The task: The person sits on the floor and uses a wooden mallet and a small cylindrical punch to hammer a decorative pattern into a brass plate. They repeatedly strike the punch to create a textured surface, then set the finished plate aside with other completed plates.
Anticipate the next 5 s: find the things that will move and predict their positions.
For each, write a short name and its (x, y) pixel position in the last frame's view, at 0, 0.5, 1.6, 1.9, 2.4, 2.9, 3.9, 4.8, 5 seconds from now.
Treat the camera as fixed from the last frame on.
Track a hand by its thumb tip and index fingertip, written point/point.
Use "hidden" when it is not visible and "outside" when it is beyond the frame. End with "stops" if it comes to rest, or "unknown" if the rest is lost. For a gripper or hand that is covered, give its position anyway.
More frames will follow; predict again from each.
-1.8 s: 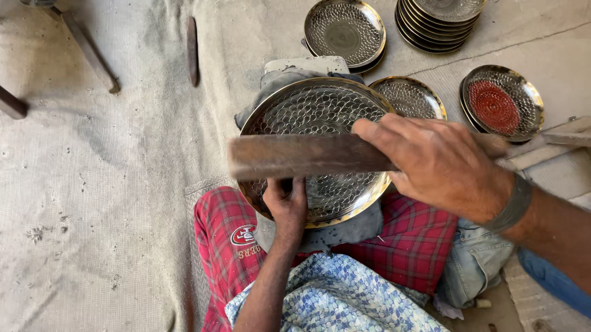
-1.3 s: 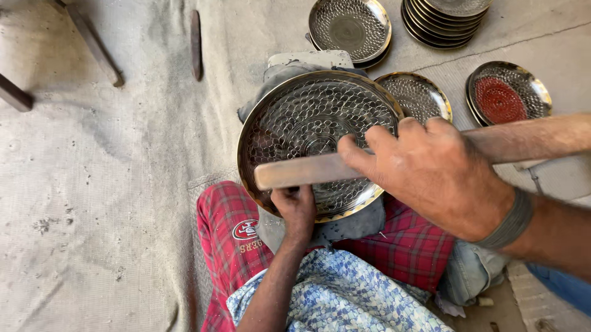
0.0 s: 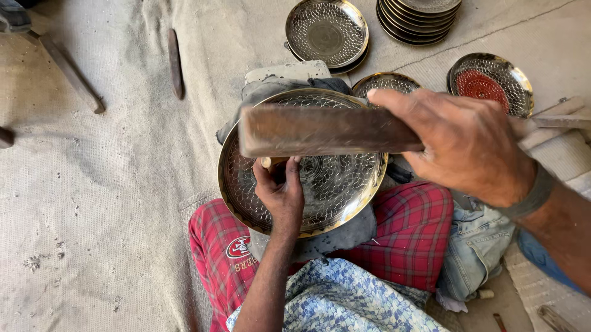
wooden mallet stick: (369, 129) (378, 139) (383, 118) (413, 138) (422, 154) (403, 196) (395, 171) (427, 145) (432, 145)
small orange cylindrical punch: (273, 163) hidden (292, 152) (298, 153) (308, 153) (341, 148) (277, 154) (279, 163) (276, 167)
left hand: (294, 159)/(276, 152) (295, 164)/(291, 159) (305, 157)/(295, 145) (306, 158)/(301, 155) (316, 158)/(312, 153) (331, 156)/(352, 141) (294, 157)/(276, 144) (294, 160)/(289, 149) (292, 160)/(280, 149)
right hand: (391, 140)/(375, 98) (393, 123)/(356, 106) (401, 137)/(387, 88) (408, 133)/(386, 107) (411, 164)/(409, 118) (392, 218)/(413, 193) (395, 187)/(405, 148) (407, 150)/(380, 110) (414, 140)/(381, 109)

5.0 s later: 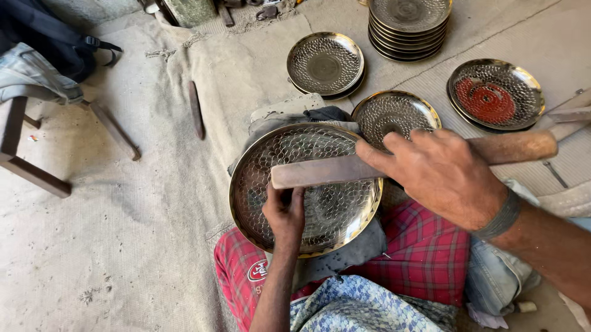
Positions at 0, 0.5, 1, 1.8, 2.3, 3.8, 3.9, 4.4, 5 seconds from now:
wooden mallet stick: (411, 161) (381, 166) (401, 177) (390, 198) (407, 205) (416, 213) (394, 212) (425, 203) (392, 194)
small orange cylindrical punch: (285, 194) (295, 183) (305, 171) (335, 179) (337, 184) (339, 185) (337, 183) (330, 177) (328, 174)
left hand: (299, 186)/(287, 177) (306, 181)/(301, 170) (311, 182)/(302, 165) (330, 189)/(337, 176) (328, 194)/(344, 178) (330, 188)/(351, 177) (327, 188)/(347, 179) (322, 186)/(337, 173) (321, 180)/(332, 170)
right hand: (397, 158)/(361, 136) (404, 177)/(374, 135) (407, 191)/(396, 146) (400, 218)/(413, 184) (397, 228)/(409, 202) (390, 237)/(405, 214) (391, 238)/(405, 212) (396, 221)/(412, 208) (396, 213)/(406, 182)

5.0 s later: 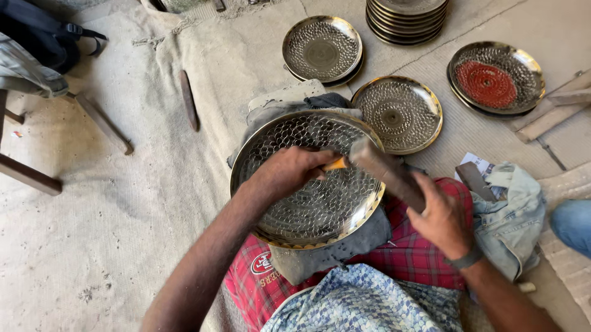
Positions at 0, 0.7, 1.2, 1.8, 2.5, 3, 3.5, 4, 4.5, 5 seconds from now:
wooden mallet stick: (399, 183) (410, 150) (393, 151) (391, 160) (364, 181) (370, 173) (404, 269) stops
small orange cylindrical punch: (333, 164) (317, 162) (301, 170) (294, 188) (273, 203) (256, 214) (235, 233) (242, 229) (246, 221) (250, 216)
patterned brass plate: (307, 180) (307, 180) (307, 180) (307, 180) (307, 180) (307, 180) (307, 180) (392, 128) (524, 92) (507, 61)
left hand: (327, 170)/(337, 160) (316, 177)/(317, 152) (309, 176)/(302, 169) (303, 183)/(296, 179) (306, 201)/(302, 192) (271, 209)/(254, 210) (239, 231)/(229, 219) (249, 226)/(241, 220) (251, 218)/(242, 213) (254, 214)/(247, 208)
right hand: (404, 201)/(414, 170) (410, 178)/(409, 138) (397, 153)/(367, 125) (387, 156)/(350, 137) (358, 172)/(321, 159) (402, 188)/(385, 145) (403, 210)/(408, 183) (442, 140)/(436, 141) (525, 88)/(516, 76) (422, 134)/(435, 126)

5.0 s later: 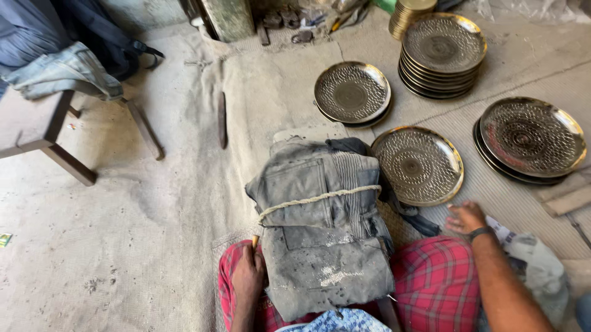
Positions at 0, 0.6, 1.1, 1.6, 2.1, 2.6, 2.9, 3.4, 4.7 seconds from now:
wooden mallet stick: (388, 315) (388, 315) (388, 315) (388, 315) (388, 315) (388, 315) (388, 315) (394, 297) (384, 252)
small orange cylindrical punch: (255, 243) (251, 243) (252, 242) (249, 244) (248, 247) (216, 255) (231, 247) (303, 194) (289, 202)
patterned brass plate: (416, 166) (421, 169) (487, 139) (342, 264) (321, 211) (314, 221) stops
left hand: (259, 243)/(254, 235) (256, 239)/(250, 237) (257, 240)/(251, 232) (253, 241)/(245, 231) (253, 244)/(246, 234) (224, 254)/(218, 240) (244, 251)/(233, 236) (312, 208)/(301, 183) (299, 207)/(290, 197)
right hand: (436, 193)/(451, 187) (443, 183)/(438, 171) (530, 186)/(543, 171) (415, 252)/(416, 231) (388, 189)/(384, 186) (373, 225)/(380, 210) (396, 250)/(394, 232) (395, 291)/(409, 247) (403, 245)/(420, 203)

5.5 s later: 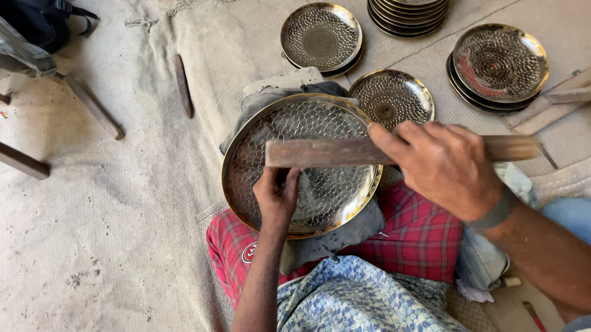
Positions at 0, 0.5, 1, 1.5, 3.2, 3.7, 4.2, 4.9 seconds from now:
wooden mallet stick: (402, 151) (391, 187) (412, 160) (403, 163) (450, 153) (464, 192) (431, 172) (361, 119)
small orange cylindrical punch: (283, 172) (331, 159) (328, 155) (279, 185) (336, 221) (313, 203) (279, 140) (288, 141)
patterned brass plate: (302, 166) (302, 166) (302, 166) (302, 166) (292, 198) (295, 170) (294, 164) (294, 164)
left hand: (297, 167)/(287, 154) (324, 167)/(337, 155) (322, 164)/(340, 146) (291, 173)/(275, 162) (327, 232)/(328, 211) (310, 217)/(309, 197) (292, 154)/(276, 130) (295, 155)/(286, 135)
right hand: (399, 147)/(376, 125) (396, 206)/(408, 177) (396, 182)/(412, 163) (390, 151)/(362, 138) unknown

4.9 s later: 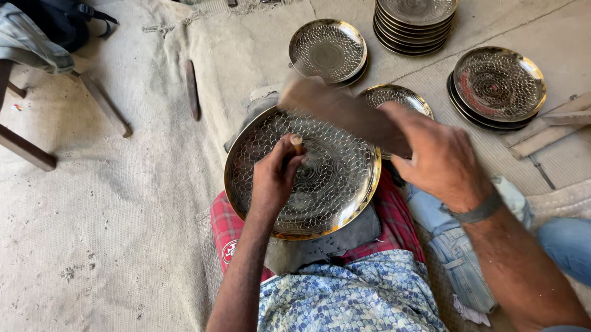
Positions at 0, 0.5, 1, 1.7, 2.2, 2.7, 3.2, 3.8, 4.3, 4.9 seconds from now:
wooden mallet stick: (369, 124) (363, 135) (384, 161) (387, 145) (412, 130) (401, 168) (378, 166) (367, 157) (402, 184) (421, 203)
small orange cylindrical punch: (297, 145) (298, 148) (296, 150) (288, 152) (299, 157) (302, 165) (293, 162) (297, 168) (303, 167) (342, 154)
left hand: (303, 159)/(296, 138) (304, 162)/(298, 144) (302, 163)/(293, 140) (299, 163)/(290, 143) (304, 169)/(299, 148) (308, 173)/(303, 163) (304, 173)/(295, 153) (307, 175)/(301, 163) (305, 176)/(300, 166) (336, 164)/(350, 148)
right hand: (392, 151)/(383, 104) (390, 165)/(381, 118) (400, 191)/(405, 145) (399, 177)/(399, 130) (393, 166)/(398, 123) (395, 184)/(387, 140) (396, 194)/(393, 146) (397, 171)/(379, 136) (394, 196)/(392, 155) (386, 228)/(407, 210)

